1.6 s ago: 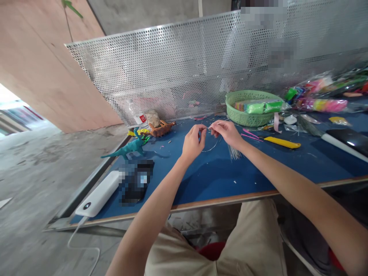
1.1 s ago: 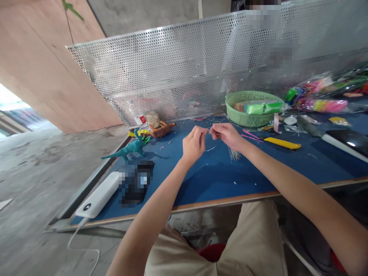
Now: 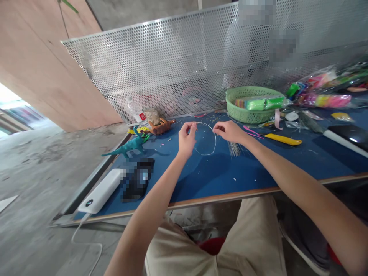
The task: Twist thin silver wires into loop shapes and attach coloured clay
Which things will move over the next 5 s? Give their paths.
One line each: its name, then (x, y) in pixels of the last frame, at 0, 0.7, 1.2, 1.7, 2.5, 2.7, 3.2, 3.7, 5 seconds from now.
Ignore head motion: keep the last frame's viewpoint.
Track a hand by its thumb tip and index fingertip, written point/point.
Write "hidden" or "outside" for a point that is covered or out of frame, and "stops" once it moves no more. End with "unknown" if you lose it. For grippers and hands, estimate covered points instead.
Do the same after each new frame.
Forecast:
thin silver wire loop: (205, 139) (206, 138) (199, 136) (201, 137) (203, 141) (204, 142) (202, 146) (203, 149) (202, 150)
left hand: (196, 123)/(198, 125) (199, 124)/(200, 124) (191, 122)/(193, 121) (196, 122)/(198, 120) (196, 123)/(201, 123) (198, 124)/(204, 123) (199, 129)/(204, 129) (204, 135)/(208, 137) (206, 137)/(208, 137)
right hand: (213, 130)/(214, 133) (213, 120)/(214, 126) (207, 133)/(208, 139) (211, 124)/(206, 120) (208, 140)/(200, 141) (204, 142)/(201, 141) (204, 140)/(202, 132) (205, 131)/(207, 132) (206, 132)/(211, 142)

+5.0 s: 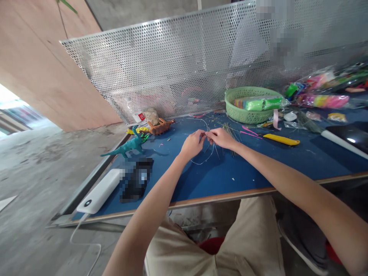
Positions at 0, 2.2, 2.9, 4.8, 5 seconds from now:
thin silver wire loop: (201, 150) (199, 155) (193, 171) stops
large multicoloured clay pack: (259, 103) (259, 103) (259, 103) (172, 119) (167, 119)
small bag of red clay: hidden (233, 122) (218, 131) hidden hidden
left hand: (205, 137)/(207, 137) (208, 146)/(208, 146) (205, 136)/(207, 134) (168, 127)/(174, 119) unknown
right hand: (205, 132)/(210, 142) (238, 122)/(236, 121) (217, 131)/(215, 130) (210, 140)/(206, 144) (207, 145)/(206, 127)

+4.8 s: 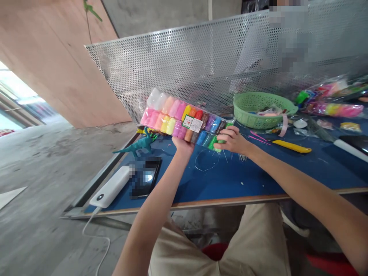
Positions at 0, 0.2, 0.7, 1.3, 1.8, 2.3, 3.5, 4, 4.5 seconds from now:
large multicoloured clay pack: (185, 120) (181, 120) (217, 106) (211, 129) (211, 131) (211, 130) (211, 129) (213, 108) hidden
small bag of red clay: hidden hidden (180, 120) (199, 128) (202, 131) (203, 131) (177, 118) (188, 124) (196, 128)
right hand: (219, 143)/(215, 146) (216, 147)/(216, 130) (242, 113)/(242, 111) (233, 126)/(234, 124) (231, 130)/(230, 125) (231, 130)/(231, 126) (233, 125)/(235, 123) (225, 108)/(229, 103) unknown

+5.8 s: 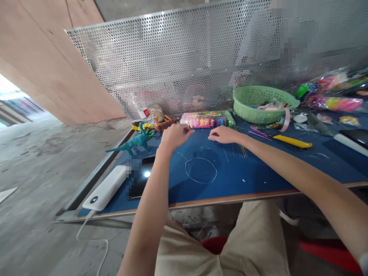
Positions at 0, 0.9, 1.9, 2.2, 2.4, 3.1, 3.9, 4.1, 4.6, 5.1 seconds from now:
thin silver wire loop: (201, 170) (206, 164) (207, 138) (208, 141) (206, 144) (214, 146) (217, 146) (217, 147) (214, 144) (216, 144)
left hand: (193, 131)/(190, 133) (175, 114)/(175, 118) (206, 128)/(205, 117) (205, 127)/(208, 122) (207, 128)/(208, 125) (214, 131)/(213, 131) (214, 129)/(213, 130) (214, 129)/(213, 131) (210, 124)/(208, 128) (210, 125)/(209, 126)
right hand: (209, 139)/(210, 140) (199, 155)/(201, 155) (217, 128)/(219, 131) (216, 128)/(218, 130) (214, 131)/(211, 126) (215, 127)/(216, 132) (218, 132)/(215, 117) (221, 130)/(213, 123) (226, 119)/(225, 123) (218, 124)/(218, 127)

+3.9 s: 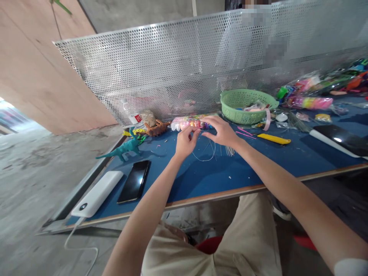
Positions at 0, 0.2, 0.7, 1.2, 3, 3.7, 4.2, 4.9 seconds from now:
thin silver wire loop: (203, 146) (203, 148) (200, 145) (201, 145) (195, 143) (194, 142) (194, 143) (194, 149)
small bag of blue clay: hidden hidden hidden hidden (238, 139) (225, 125) (221, 124) (214, 130)
left hand: (200, 131)/(199, 132) (200, 131)/(199, 133) (195, 127)/(194, 130) (194, 127)/(195, 129) (188, 129)/(189, 131) (187, 129)/(188, 130) (187, 129)/(188, 130) (189, 136)/(190, 138)
right hand: (203, 133)/(200, 120) (206, 132)/(199, 126) (210, 121)/(210, 125) (203, 127)/(204, 129) (238, 141)/(241, 136) (225, 129)/(228, 129) (225, 122)/(223, 123) (219, 130)/(219, 130)

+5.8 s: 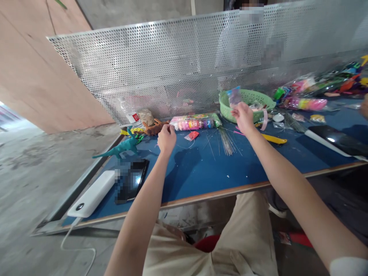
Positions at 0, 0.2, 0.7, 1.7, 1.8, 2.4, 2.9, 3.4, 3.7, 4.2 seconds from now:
thin silver wire loop: (184, 139) (184, 138) (202, 150) (200, 147) (199, 148) (197, 146) (196, 143) (200, 151) stops
small bag of blue clay: (234, 96) (251, 107) stops
left hand: (172, 127)/(173, 128) (173, 127)/(174, 128) (199, 133)/(200, 135) (197, 130)/(197, 137) (193, 127)/(194, 134) (190, 126)/(190, 132) (186, 125)/(189, 128) (197, 132)/(201, 135) (193, 135)/(196, 140) (194, 134)/(197, 138)
right hand: (235, 105)/(232, 107) (229, 110)/(227, 114) (202, 131)/(199, 122) (201, 130)/(200, 135) (203, 127)/(200, 134) (202, 128)/(203, 129) (199, 134)/(198, 134) (202, 144)/(201, 145) (204, 137)/(201, 138) (200, 151)/(201, 153)

